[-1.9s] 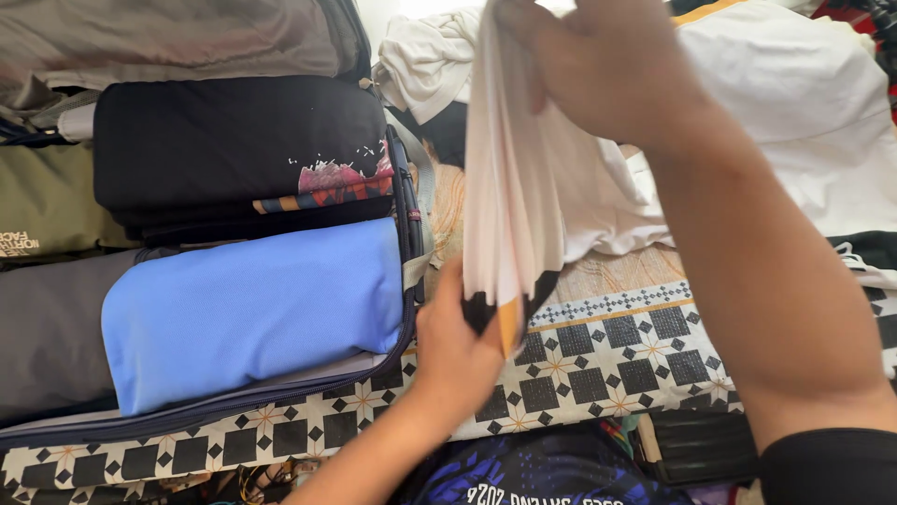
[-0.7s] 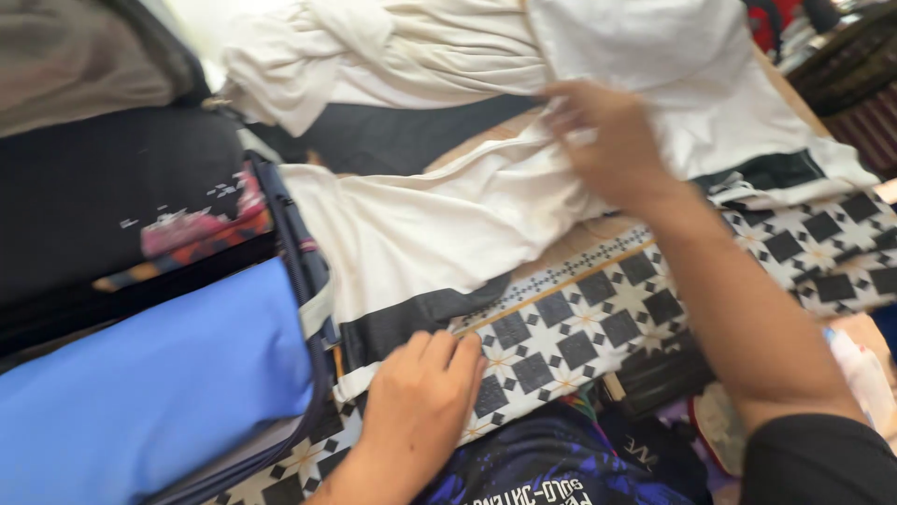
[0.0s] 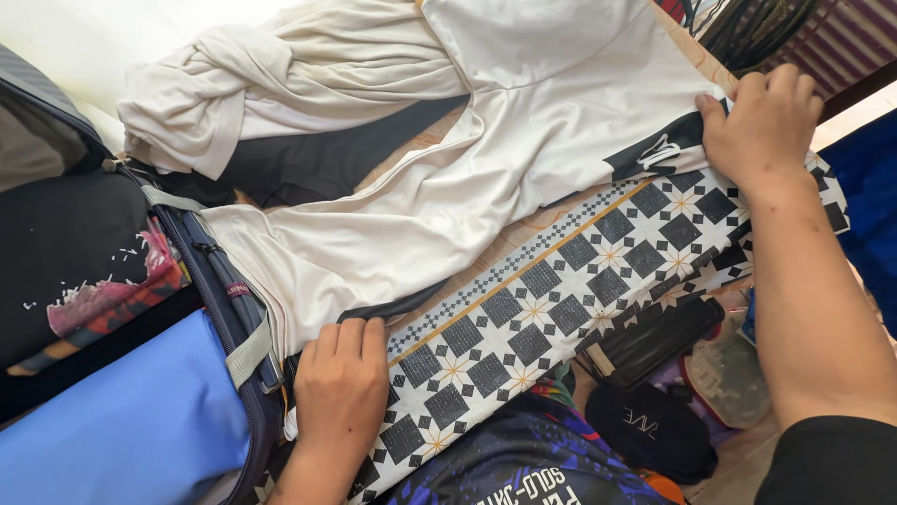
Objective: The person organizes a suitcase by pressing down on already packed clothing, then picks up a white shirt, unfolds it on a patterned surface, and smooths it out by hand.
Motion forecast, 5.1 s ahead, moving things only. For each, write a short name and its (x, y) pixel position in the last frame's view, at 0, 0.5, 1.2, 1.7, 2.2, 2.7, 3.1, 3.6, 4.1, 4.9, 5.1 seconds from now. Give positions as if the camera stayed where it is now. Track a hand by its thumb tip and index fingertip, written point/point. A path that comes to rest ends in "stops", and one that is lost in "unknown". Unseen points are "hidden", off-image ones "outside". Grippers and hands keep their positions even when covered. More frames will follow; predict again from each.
white T-shirt with black print and yellow trim: (484, 168) (509, 209) (497, 204) (502, 189) (487, 184) (487, 190) (484, 190) (477, 181) (479, 186) (497, 190) (488, 192)
left hand: (375, 347)/(375, 324) (395, 380)/(394, 380) (402, 345)/(332, 275) (352, 225)/(334, 194) (311, 227)/(295, 216) (325, 235)/(296, 233) (306, 233)/(284, 238) (257, 223)/(237, 189) (285, 224)/(233, 204) (373, 209)/(307, 174) (455, 235)/(409, 193)
right hand: (710, 111)/(742, 105) (714, 83)/(751, 86) (702, 84)/(690, 59) (469, 120)/(477, 108) (490, 100)/(493, 95) (482, 115)/(495, 103) (484, 105)/(502, 107) (477, 102)/(501, 96) (489, 100)/(493, 91) (471, 161)/(462, 114) (538, 164)/(534, 116)

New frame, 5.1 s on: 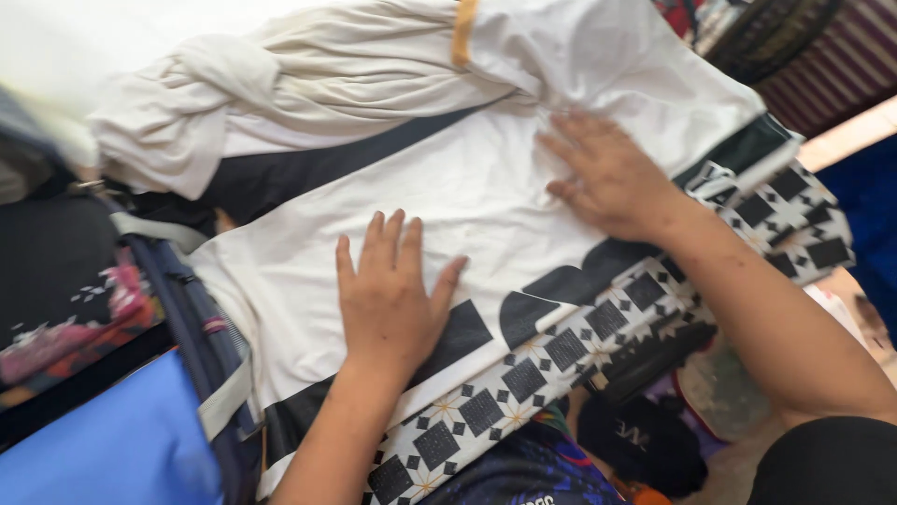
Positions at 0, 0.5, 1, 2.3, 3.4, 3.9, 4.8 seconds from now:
white T-shirt with black print and yellow trim: (498, 217) (503, 217) (508, 223) (504, 208) (496, 193) (495, 194) (500, 223)
left hand: (461, 267)/(412, 219) (500, 317)/(435, 239) (417, 386)/(357, 319) (454, 222)/(408, 175) (484, 25)/(456, 34) (487, 28)/(472, 44) (562, 148)/(551, 141)
right hand: (553, 187)/(549, 133) (680, 146)/(701, 100) (620, 218)/(641, 143) (681, 163)/(712, 115) outside outside (709, 174)/(711, 158)

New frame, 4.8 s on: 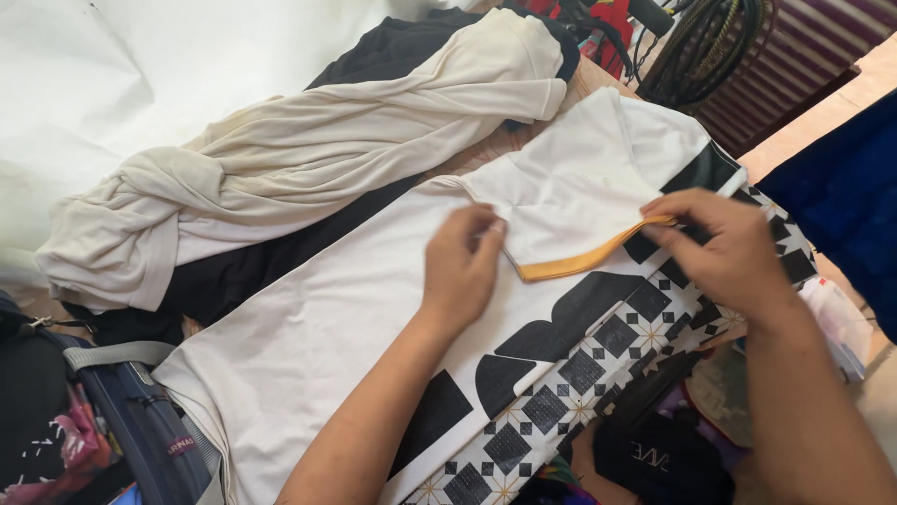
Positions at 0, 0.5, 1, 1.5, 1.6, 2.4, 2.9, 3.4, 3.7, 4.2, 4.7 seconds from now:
white T-shirt with black print and yellow trim: (455, 302) (462, 294) (458, 290) (453, 292) (453, 293) (463, 294) (464, 289) (465, 284) (461, 279) (460, 282) (465, 275)
left hand: (502, 222)/(492, 213) (423, 161)/(421, 159) (466, 163)/(453, 150) (452, 165)/(435, 153) (458, 171)/(439, 153) (522, 218)/(463, 155) (544, 217)/(508, 162) (551, 230)/(509, 166) (551, 224)/(513, 164) (582, 236)/(563, 175) (604, 264)/(591, 200)
right hand: (651, 224)/(650, 208) (657, 212)/(660, 198) (591, 84)/(605, 52) (604, 78)/(609, 57) (605, 79)/(609, 56) (557, 143)/(565, 93) (543, 147)/(559, 84) (540, 156)/(561, 93) (554, 164)/(568, 111) (665, 116)/(685, 114) (664, 121)/(684, 108)

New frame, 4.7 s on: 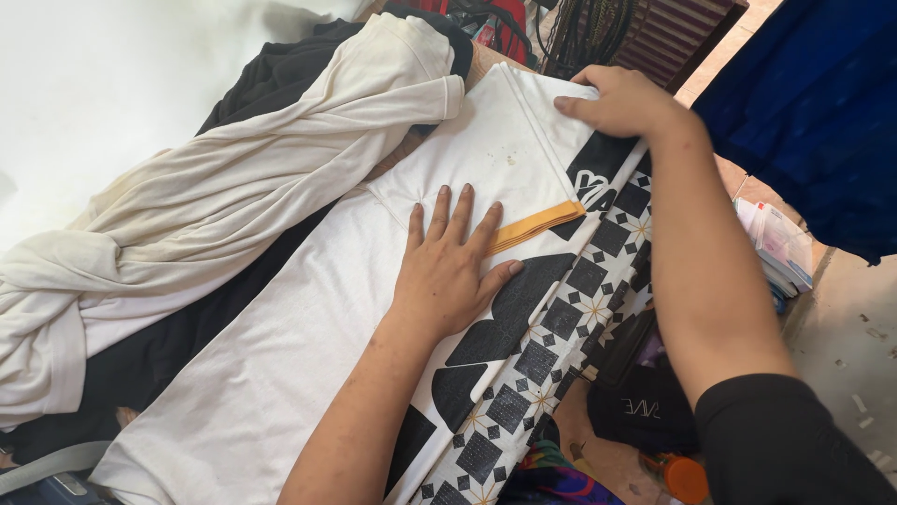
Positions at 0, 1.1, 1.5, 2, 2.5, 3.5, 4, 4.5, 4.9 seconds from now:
white T-shirt with black print and yellow trim: (399, 302) (402, 307) (403, 304) (404, 304) (394, 310) (342, 354) stops
left hand: (521, 266)/(497, 204) (518, 269)/(490, 211) (489, 241)/(473, 207) (488, 242)/(469, 209) (433, 199)/(431, 186) (421, 201)/(413, 185) (419, 203)/(398, 192) (455, 234)/(420, 193) (489, 272)/(413, 211)
right hand: (559, 108)/(579, 90) (617, 93)/(627, 59) (620, 93)/(627, 77) (626, 90)/(638, 58) (598, 112)/(606, 82) (504, 353)/(485, 321) (480, 286)/(474, 210) (454, 213)/(444, 169) (423, 197)/(413, 147)

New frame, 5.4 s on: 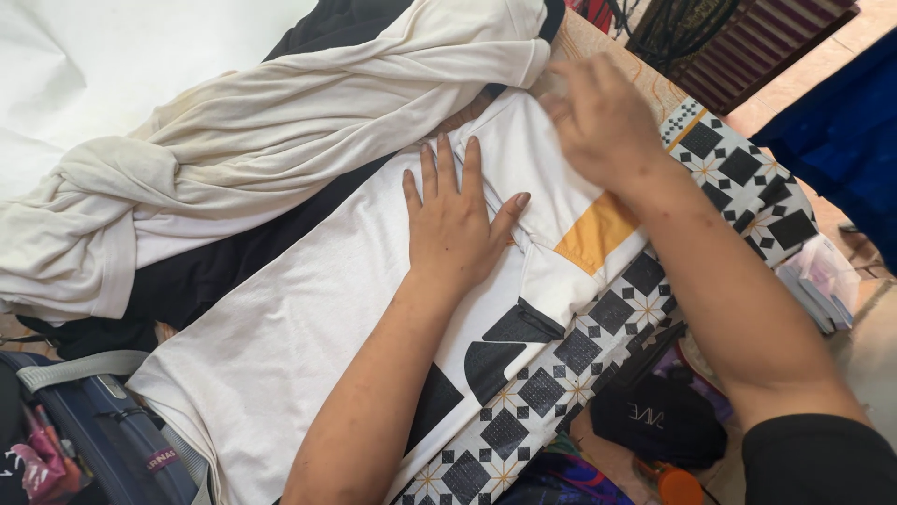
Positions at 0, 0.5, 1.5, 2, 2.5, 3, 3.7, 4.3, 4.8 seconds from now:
white T-shirt with black print and yellow trim: (399, 302) (405, 303) (437, 300) (421, 292) (435, 295) (423, 303) (374, 368) (369, 375) (375, 352)
left hand: (525, 200)/(468, 140) (541, 245)/(500, 178) (614, 288)/(578, 207) (607, 286)/(576, 206) (610, 287)/(580, 209) (597, 261)/(561, 199) (425, 241)/(443, 226) (455, 252)/(374, 206) (476, 262)/(426, 208)
right hand: (547, 110)/(554, 75) (605, 198)/(636, 177) (537, 161)/(540, 102) (581, 151)/(612, 102) (632, 193)/(651, 166) (632, 204)/(652, 181) (527, 370)/(514, 299) (530, 373)/(517, 278) (498, 409)/(484, 298)

